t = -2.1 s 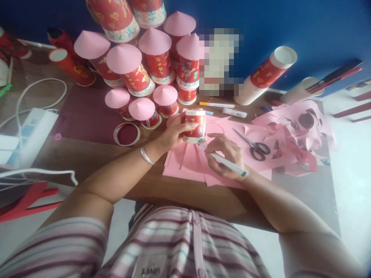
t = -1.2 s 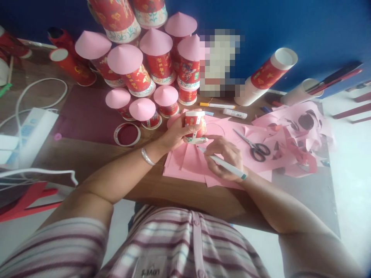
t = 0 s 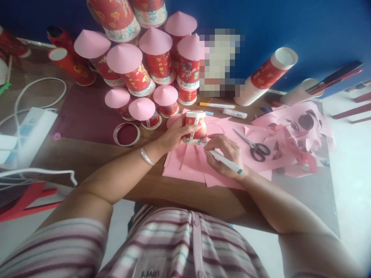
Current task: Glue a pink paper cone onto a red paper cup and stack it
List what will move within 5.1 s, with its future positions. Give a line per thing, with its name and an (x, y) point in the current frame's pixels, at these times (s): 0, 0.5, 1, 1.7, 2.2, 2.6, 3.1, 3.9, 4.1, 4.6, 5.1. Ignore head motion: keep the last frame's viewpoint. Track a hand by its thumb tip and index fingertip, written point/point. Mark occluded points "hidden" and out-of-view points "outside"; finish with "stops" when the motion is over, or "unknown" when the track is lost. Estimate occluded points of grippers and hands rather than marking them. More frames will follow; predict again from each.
red paper cup: (195, 127) (195, 127) (194, 127) (194, 127) (194, 127) (194, 126) (193, 126) (193, 125) (194, 126) (193, 125) (188, 123)
white marker with teal end: (224, 161) (229, 162) (227, 161) (227, 159) (227, 159) (227, 159) (229, 160) (226, 164) (222, 168) (214, 166) (224, 153)
left hand: (201, 126)/(204, 117) (200, 125)/(202, 117) (200, 124)/(202, 118) (199, 125)/(202, 116) (199, 125)/(201, 117) (197, 125)/(202, 117) (197, 124)/(201, 118) (200, 120)/(197, 121) (201, 121)/(200, 118) (194, 117)/(198, 117) (183, 113)/(197, 111)
right hand: (207, 150)/(206, 152) (209, 153)/(206, 154) (209, 151)/(206, 153) (210, 148)/(209, 151) (211, 148)/(209, 151) (211, 148)/(208, 151) (211, 149)/(210, 152) (209, 152)/(209, 150) (204, 155)/(202, 156) (204, 157)/(197, 160) (213, 145)/(209, 142)

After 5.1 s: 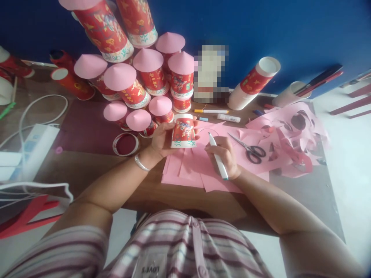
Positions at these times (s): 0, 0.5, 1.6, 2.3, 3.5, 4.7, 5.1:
red paper cup: (184, 131) (184, 133) (187, 134) (186, 134) (200, 154) stops
white marker with teal end: (219, 158) (226, 159) (228, 162) (228, 161) (236, 127) (217, 123) (213, 121)
left hand: (177, 123)/(191, 119) (179, 125)/(192, 120) (180, 129)/(195, 121) (180, 129)/(195, 119) (198, 120)/(202, 122) (201, 123)/(202, 123) (197, 119)/(200, 121)
right hand: (208, 151)/(204, 149) (209, 154)/(206, 147) (209, 155)/(208, 156) (210, 154)/(208, 157) (230, 123)/(227, 123) (228, 121)/(228, 127) (227, 121)/(224, 124)

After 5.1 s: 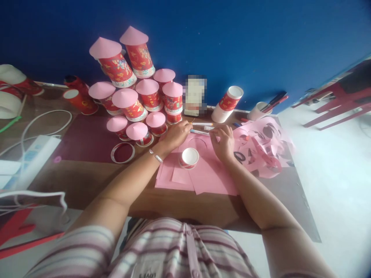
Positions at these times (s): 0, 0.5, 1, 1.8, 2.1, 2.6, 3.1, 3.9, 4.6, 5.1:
red paper cup: (190, 158) (190, 158) (190, 158) (190, 158) (190, 158) (190, 158) (192, 155) (186, 145) (183, 138) (185, 156)
white marker with orange end: (201, 124) (202, 124) (200, 122) (201, 121) (201, 123) (211, 138) (215, 138) (224, 141) (224, 143) (217, 149)
left hand: (188, 131)/(190, 132) (189, 123)/(192, 125) (191, 128)/(194, 127) (192, 120)/(194, 121) (190, 122)/(192, 124) (197, 135)/(196, 137) (195, 160)/(196, 144) (187, 135)/(191, 136) (177, 126)/(189, 128) (187, 147)/(200, 143)
right hand: (211, 132)/(209, 134) (209, 135)/(205, 137) (203, 136)/(201, 132) (202, 141)/(197, 141) (202, 141)/(197, 141) (206, 135)/(202, 129) (210, 135)/(205, 131) (210, 135)/(211, 140) (209, 136)/(209, 141) (203, 141)/(201, 138)

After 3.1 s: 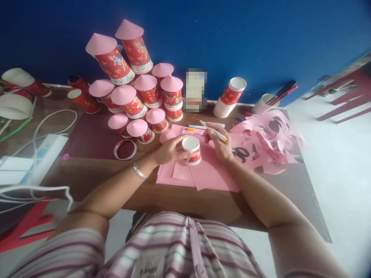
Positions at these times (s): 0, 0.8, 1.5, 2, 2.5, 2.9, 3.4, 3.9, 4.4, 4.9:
red paper cup: (192, 151) (186, 141) (182, 134) (184, 152) (179, 162) (179, 149) (174, 156) (172, 159) (174, 156) (180, 162)
white marker with orange end: (216, 134) (223, 135) (221, 135) (214, 142) (209, 145) (212, 139) (206, 133) (204, 131) stops
left hand: (195, 155)/(196, 140) (186, 130)/(191, 132) (176, 122)/(189, 123) (185, 143)/(200, 138) (177, 158)/(208, 147) (175, 132)/(196, 130) (172, 146)/(200, 136) (172, 149)/(203, 137) (173, 148)/(199, 131) (183, 158)/(204, 131)
right hand: (210, 130)/(205, 126) (210, 130)/(212, 135) (209, 131)/(209, 136) (203, 136)/(201, 134) (200, 139)/(200, 147) (205, 136)/(203, 135) (193, 134)/(195, 131) (190, 122)/(198, 133) (192, 129)/(197, 131) (194, 121)/(202, 135)

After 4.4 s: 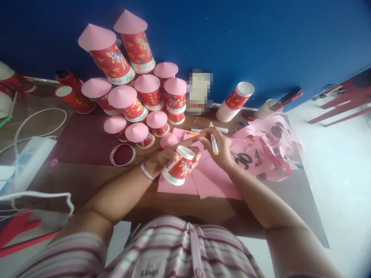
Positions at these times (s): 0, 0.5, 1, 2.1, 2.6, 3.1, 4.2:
red paper cup: (179, 165) (185, 171) (182, 162) (189, 157) (198, 153) (200, 152) (193, 139)
white marker with orange end: (213, 140) (211, 137) (221, 140) (204, 155) (219, 145) (222, 144) (212, 158)
left hand: (179, 159)/(205, 137) (190, 170)/(209, 137) (185, 155)/(203, 133) (188, 133)/(192, 128) (192, 134)/(193, 139) (188, 131)/(195, 144) (186, 130)/(196, 134)
right hand: (198, 136)/(202, 138) (200, 127)/(207, 141) (208, 130)/(210, 139) (187, 170)/(192, 139) (204, 154)/(206, 135) (210, 153)/(209, 132) (204, 152)/(200, 153)

